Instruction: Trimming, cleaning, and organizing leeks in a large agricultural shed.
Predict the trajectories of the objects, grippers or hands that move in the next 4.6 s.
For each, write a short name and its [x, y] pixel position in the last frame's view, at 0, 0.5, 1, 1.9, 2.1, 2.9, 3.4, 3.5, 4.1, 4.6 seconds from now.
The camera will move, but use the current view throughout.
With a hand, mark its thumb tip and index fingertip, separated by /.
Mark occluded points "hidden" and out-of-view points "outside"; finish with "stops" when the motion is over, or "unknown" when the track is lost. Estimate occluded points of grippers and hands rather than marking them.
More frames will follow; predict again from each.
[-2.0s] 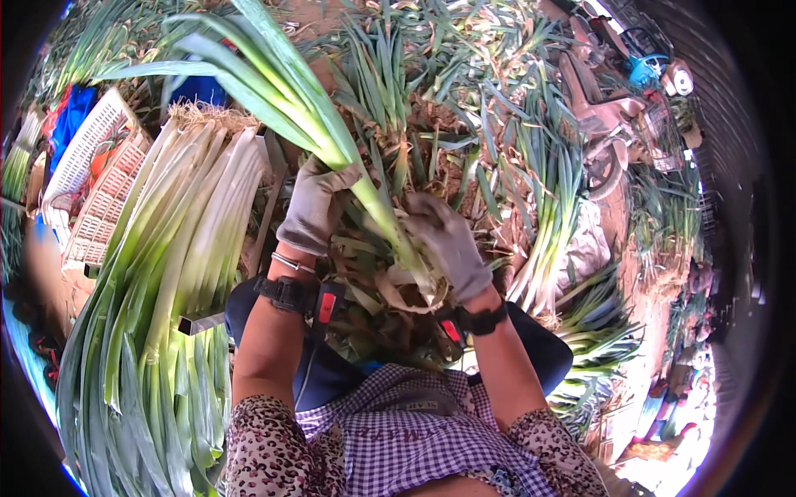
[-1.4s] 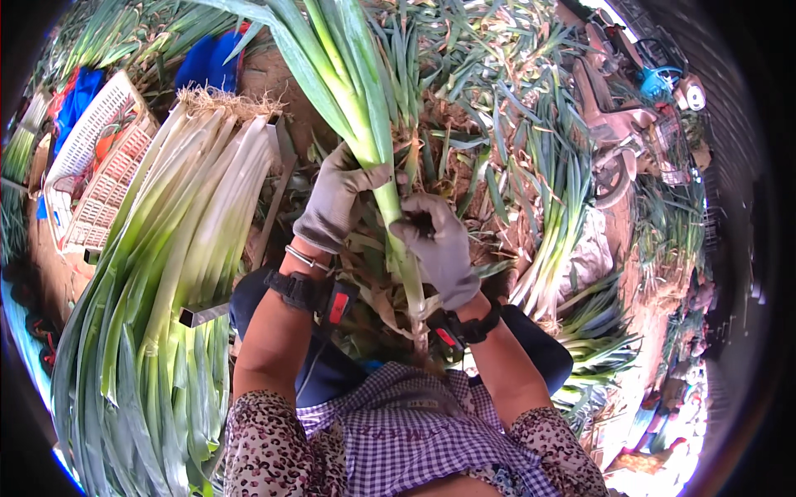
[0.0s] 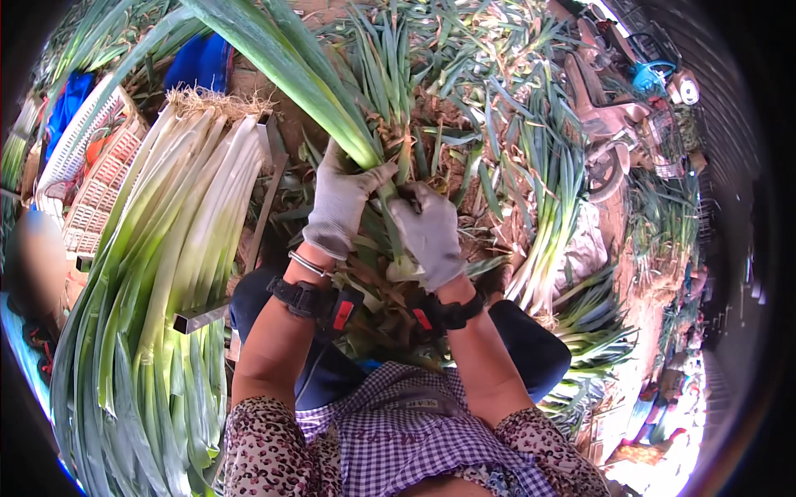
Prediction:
long leek with green leaves: [373, 168] [358, 167] [345, 162] [348, 155] [337, 155] [351, 176] [359, 171] [358, 170] [325, 160] [411, 179]
left hand: [385, 164]/[368, 138] [367, 163]/[361, 144] [346, 152]/[340, 139] [355, 144]/[341, 131] [344, 144]/[336, 129] [309, 118]/[369, 141] [368, 134]/[367, 144] [367, 139]/[362, 148] [323, 131]/[319, 139] [424, 171]/[434, 186]
right hand: [388, 201]/[396, 192] [412, 207]/[414, 204] [456, 247]/[463, 252] [385, 219]/[400, 208] [433, 271]/[435, 264] [401, 291]/[400, 280] [394, 271]/[381, 274] [390, 265]/[375, 264] [511, 383]/[507, 380] [424, 260]/[430, 238]

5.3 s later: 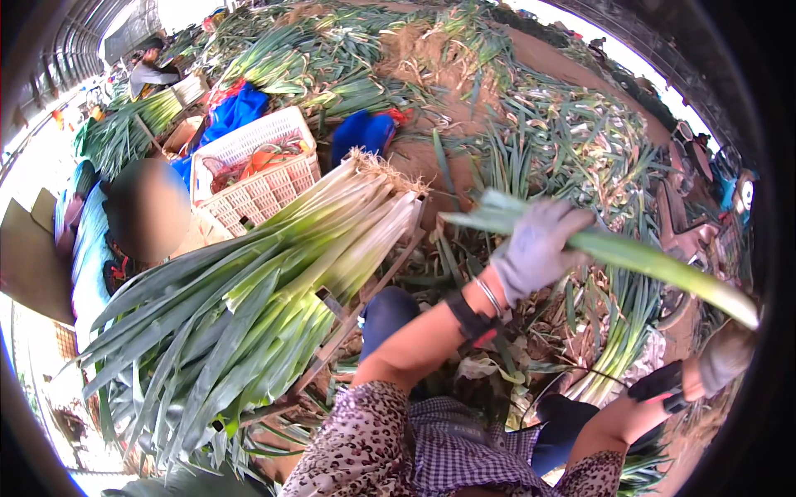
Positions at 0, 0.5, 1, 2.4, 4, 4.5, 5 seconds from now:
long leek with green leaves: [603, 246] [351, 233] [316, 256] [343, 259] [281, 325] [302, 292] hidden
left hand: [578, 260]/[584, 218] [262, 283]/[258, 243] [277, 317]/[261, 251] [298, 313]/[297, 279] [198, 408]/[179, 375] [209, 418]/[191, 392] [225, 394]/[206, 359]
right hand: [743, 306]/[740, 282] [500, 164]/[474, 161] [412, 163]/[398, 165] [345, 229]/[352, 201] [312, 257]/[307, 229] [303, 265]/[303, 234] [377, 268]/[387, 248]

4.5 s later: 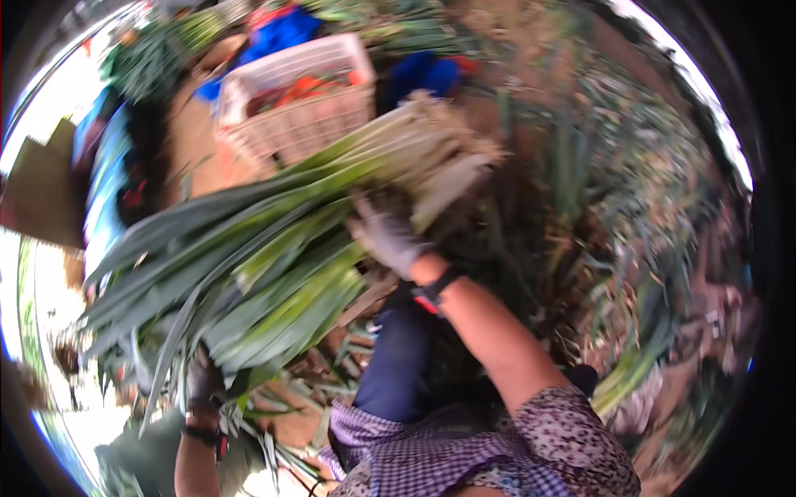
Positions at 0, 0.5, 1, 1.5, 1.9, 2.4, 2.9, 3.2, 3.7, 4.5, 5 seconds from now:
bunch of leek peelings and leaves: [498, 304] [498, 304] [510, 328] [501, 321] [529, 309] [578, 272] [620, 178] [681, 107] hidden hidden hidden
left hand: [206, 369]/[190, 340] [225, 367]/[208, 327] [428, 318]/[419, 309] [430, 329]/[431, 335] [430, 321]/[429, 325] [478, 270]/[474, 273] [547, 197]/[540, 205] [608, 120]/[600, 131] unknown
right hand: [340, 222]/[347, 185] [428, 243]/[443, 221] [504, 350]/[531, 343] [493, 350]/[492, 342] [512, 330]/[507, 315] [553, 303]/[547, 288] [595, 265]/[582, 265] [660, 200]/[644, 205] unknown

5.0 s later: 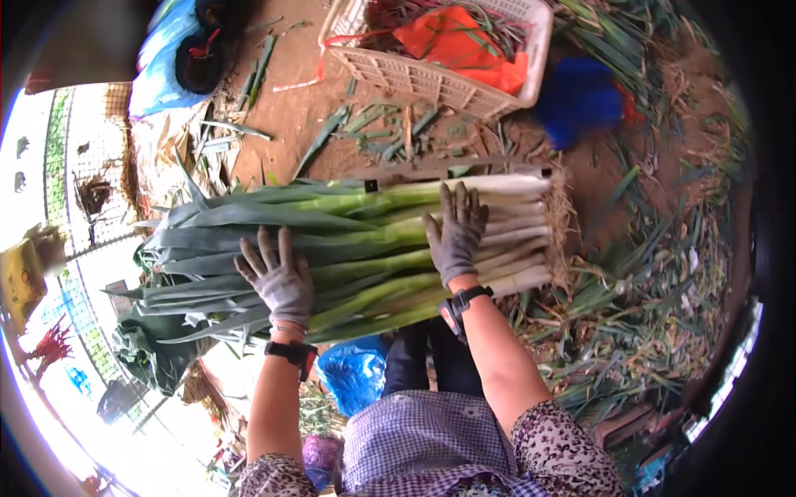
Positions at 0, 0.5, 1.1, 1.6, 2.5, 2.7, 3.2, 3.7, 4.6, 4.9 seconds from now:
left hand: [292, 256]/[277, 228] [299, 263]/[281, 232] [253, 231]/[244, 204] [253, 241]/[240, 234] [245, 231]/[229, 222] [250, 233]/[232, 232] [236, 233]/[226, 223] [236, 264]/[266, 269] [231, 268]/[266, 276] [226, 274]/[262, 280]
right hand: [421, 215]/[442, 183] [422, 215]/[436, 185] [427, 201]/[440, 183] [434, 207]/[444, 185] [432, 202]/[441, 182] [434, 203]/[444, 184] [436, 206]/[447, 187] [434, 202]/[442, 179] [416, 199]/[432, 178] [416, 198]/[434, 172]

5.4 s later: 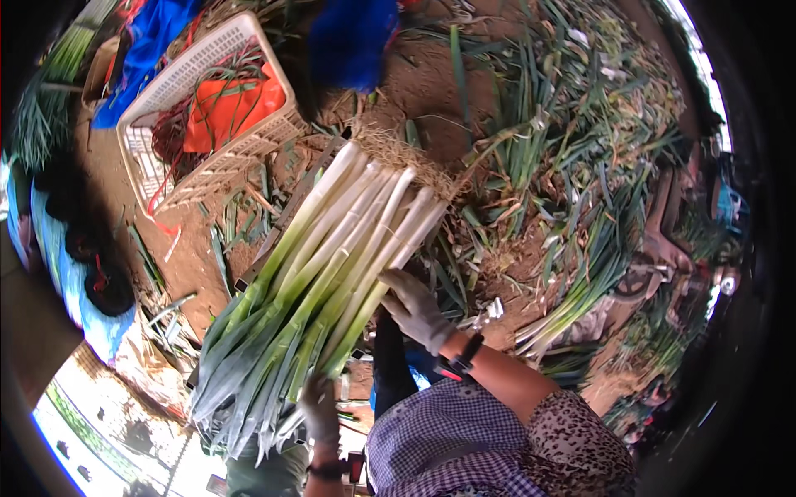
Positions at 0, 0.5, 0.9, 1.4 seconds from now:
left hand: [322, 379]/[321, 375] [373, 278]/[369, 271] [407, 230]/[401, 214] [398, 205]/[392, 192]
right hand: [377, 297]/[374, 273] [448, 342]/[444, 331] [473, 333]/[469, 322] [485, 344]/[484, 331]

